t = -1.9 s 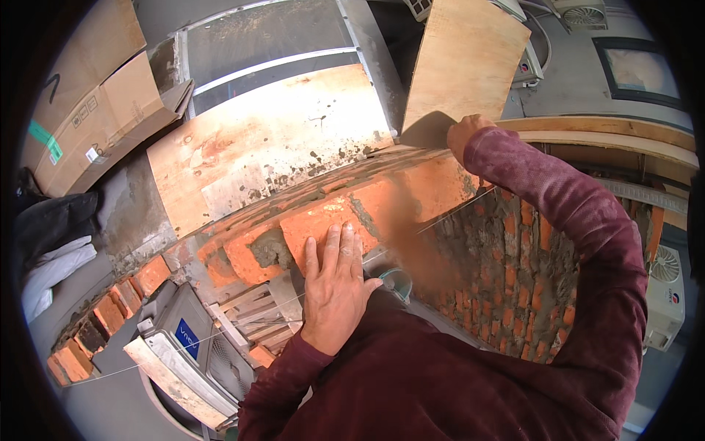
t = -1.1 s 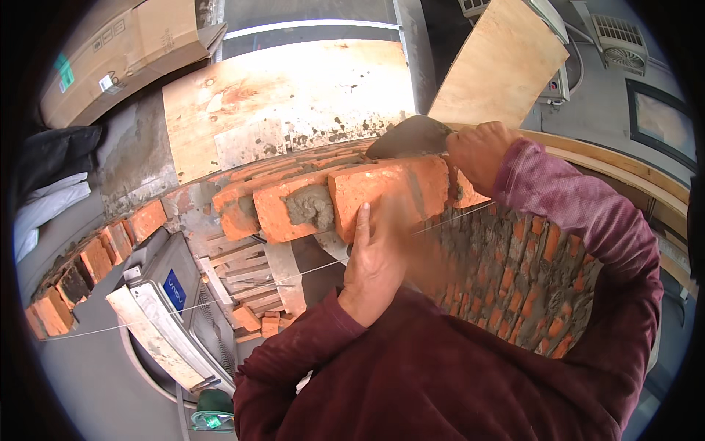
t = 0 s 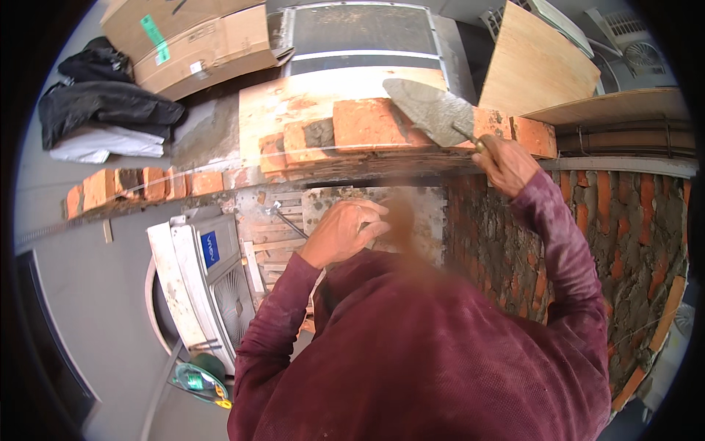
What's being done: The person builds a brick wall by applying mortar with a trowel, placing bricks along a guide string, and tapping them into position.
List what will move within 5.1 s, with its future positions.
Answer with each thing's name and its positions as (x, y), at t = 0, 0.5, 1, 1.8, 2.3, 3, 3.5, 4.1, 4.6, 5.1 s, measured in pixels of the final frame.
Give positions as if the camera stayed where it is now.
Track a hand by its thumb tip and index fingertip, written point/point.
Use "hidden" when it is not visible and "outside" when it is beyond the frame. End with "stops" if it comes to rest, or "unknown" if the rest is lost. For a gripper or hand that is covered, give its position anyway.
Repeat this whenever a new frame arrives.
steel trowel with wooden handle: (438, 115) (434, 202) (327, 182) (408, 241) (406, 218) (407, 233) (392, 227) (412, 253) (410, 214) (347, 103)
left hand: (384, 232)/(380, 222) (319, 319)/(317, 325) (280, 314)/(280, 315) (312, 334)/(309, 319) (331, 326)/(322, 310) (332, 327)/(325, 314) (331, 329)/(325, 317) (332, 314)/(323, 303) (240, 172)/(262, 152) (238, 141)/(287, 123)
right hand: (478, 157)/(488, 151) (476, 234)/(479, 241) (343, 211)/(340, 221) (413, 269)/(421, 262) (406, 236)/(409, 231) (405, 253)/(406, 250) (388, 236)/(387, 242) (414, 279)/(416, 280) (454, 252)/(461, 246) (399, 128)/(391, 104)

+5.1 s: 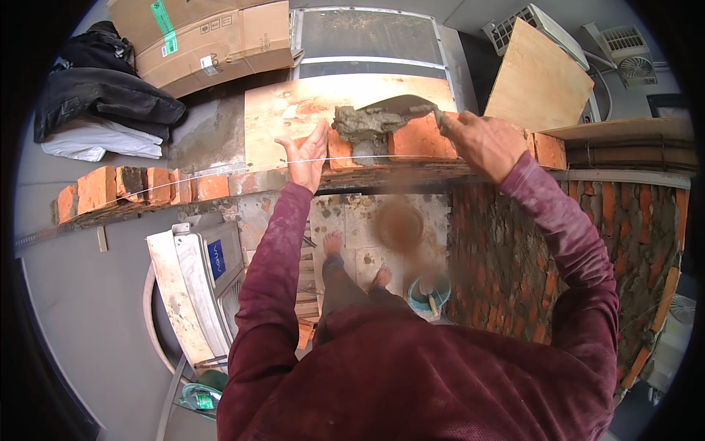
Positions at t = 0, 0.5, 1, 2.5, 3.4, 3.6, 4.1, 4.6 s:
steel trowel with wooden handle: (408, 107) (449, 118) (404, 97) (428, 239) (403, 239) (418, 245) (475, 183) (426, 114)
left hand: (274, 137)/(322, 122) (297, 145)/(331, 124) (302, 159)/(328, 141) (362, 321)/(349, 300) (358, 320)/(344, 304) (357, 317)/(343, 302) (321, 290)/(309, 282) (288, 289)/(282, 287)
right hand: (459, 137)/(452, 113) (504, 181)/(509, 157) (464, 144)/(450, 101) (436, 256)/(436, 255) (404, 256)/(404, 254) (423, 267)/(425, 266) (508, 226)/(516, 217) (478, 159)/(480, 146)

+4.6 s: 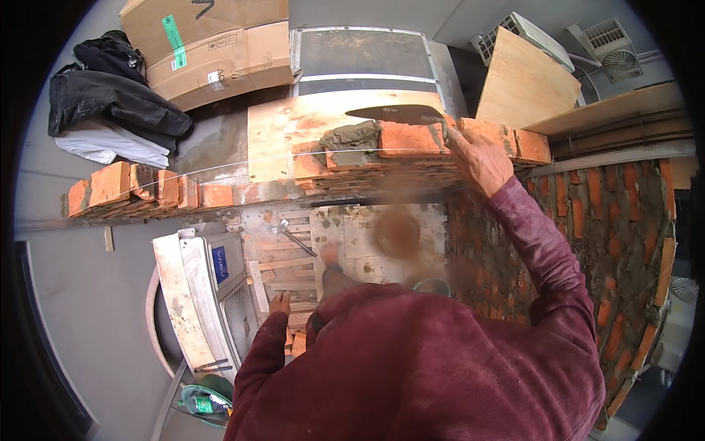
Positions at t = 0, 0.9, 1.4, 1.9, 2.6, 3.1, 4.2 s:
steel trowel with wooden handle: (408, 114) (366, 177) (368, 178) (366, 179) (369, 177) (393, 118) (387, 136)
left hand: (289, 294)/(283, 292) (305, 287)/(302, 286) (301, 279)/(301, 281) (298, 275)/(297, 273) (287, 279)/(286, 279) (305, 292)/(305, 294) (369, 356)/(370, 344)
right hand: (456, 149)/(457, 138) (393, 212)/(395, 228) (384, 228)/(392, 227) (384, 230)/(392, 229) (382, 218)/(389, 215) (456, 142)/(440, 111) (429, 190)/(421, 170)

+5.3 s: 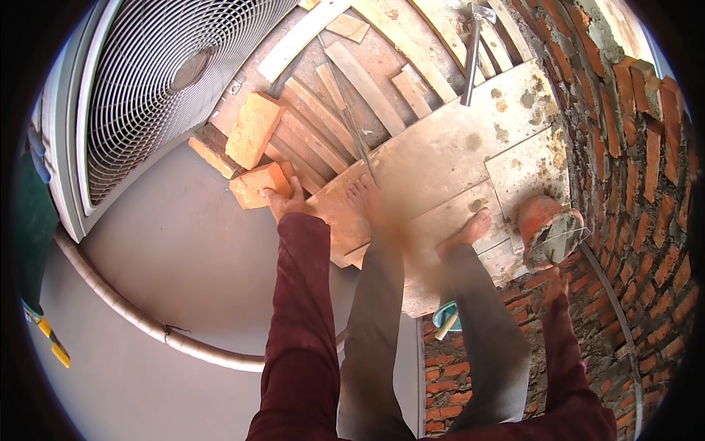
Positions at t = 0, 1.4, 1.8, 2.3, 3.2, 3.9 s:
steel trowel with wooden handle: (562, 243) (541, 235) stops
metal brick hammer: (474, 53) (468, 54) (425, 63) (451, 76) (541, 37) (438, 55)
orange brick: (261, 184) (346, 111) (344, 101) (345, 103) (353, 56) (321, 173)
left hand: (265, 185)/(274, 178) (320, 117)/(318, 114) (316, 89)/(306, 98) (317, 93)/(311, 105) (321, 50)/(318, 63) (304, 177)/(306, 170)
right hand: (556, 274)/(552, 278) (454, 86)/(461, 90) (429, 131)/(421, 150) (443, 129)/(440, 149) (490, 68)/(461, 80) (438, 83)/(446, 101)

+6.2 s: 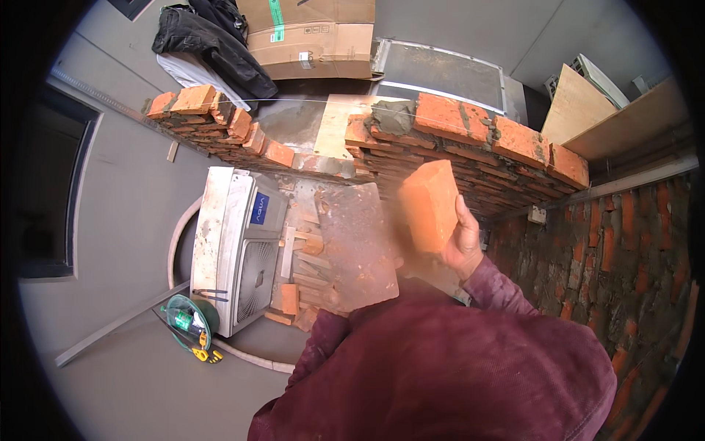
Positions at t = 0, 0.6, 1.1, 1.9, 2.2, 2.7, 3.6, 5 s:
orange brick: (430, 206) (437, 200) (354, 135) (368, 129) (362, 124) (336, 91) hidden hidden
dark reddish-brown brick: (357, 245) (335, 171) (308, 192) (296, 202) (301, 191) (301, 105) (364, 87) (369, 111)
left hand: (358, 258)/(368, 235) (333, 187)/(333, 173) (308, 214)/(314, 200) (300, 222)/(307, 212) (303, 214)/(310, 203) (290, 148)/(323, 135) (335, 94)/(354, 104) (325, 103)/(333, 106)
right hand: (465, 192)/(432, 186) (448, 196)/(450, 191) (348, 127)/(356, 122) (361, 114)/(370, 101) (348, 119)/(359, 96) (317, 164)/(332, 106) (393, 115)/(379, 80) (449, 275)/(455, 276)

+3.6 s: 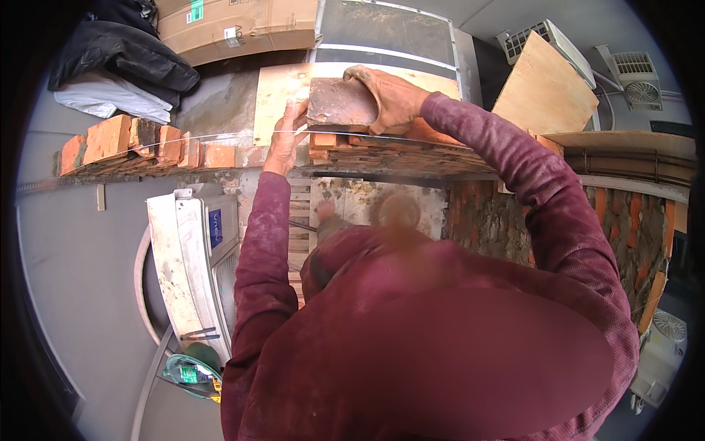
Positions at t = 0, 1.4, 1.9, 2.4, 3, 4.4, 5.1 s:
steel trowel with wooden handle: hidden (407, 229) (392, 226) (422, 242) (414, 100) (398, 104) (403, 99)
dark reddish-brown brick: (342, 104) (317, 112) (271, 83) (300, 105) (343, 116) stops
left hand: (286, 102)/(304, 104) (269, 112)/(276, 110) (240, 101)/(244, 95) (247, 114)/(260, 107) (290, 115)/(298, 110) (301, 114)/(304, 108) (302, 114)/(305, 108)
right hand: (372, 128)/(347, 80) (420, 251)/(425, 249) (388, 248)/(399, 246) (423, 287)/(420, 283) (444, 166)/(455, 150) (432, 167)/(443, 153) (431, 164)/(445, 153)

